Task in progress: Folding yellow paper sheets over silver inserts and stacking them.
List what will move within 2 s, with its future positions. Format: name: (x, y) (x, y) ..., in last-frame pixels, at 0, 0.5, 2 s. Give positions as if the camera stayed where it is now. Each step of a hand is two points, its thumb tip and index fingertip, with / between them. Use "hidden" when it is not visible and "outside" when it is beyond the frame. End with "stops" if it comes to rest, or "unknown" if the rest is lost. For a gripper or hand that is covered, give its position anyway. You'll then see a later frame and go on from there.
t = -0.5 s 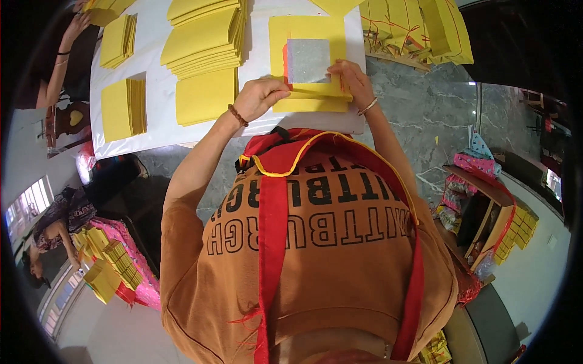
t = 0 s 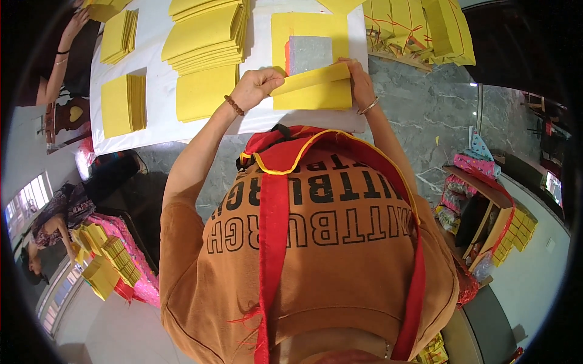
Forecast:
right hand: (352, 64)/(336, 64) (333, 85)/(331, 62) (344, 96)/(335, 56)

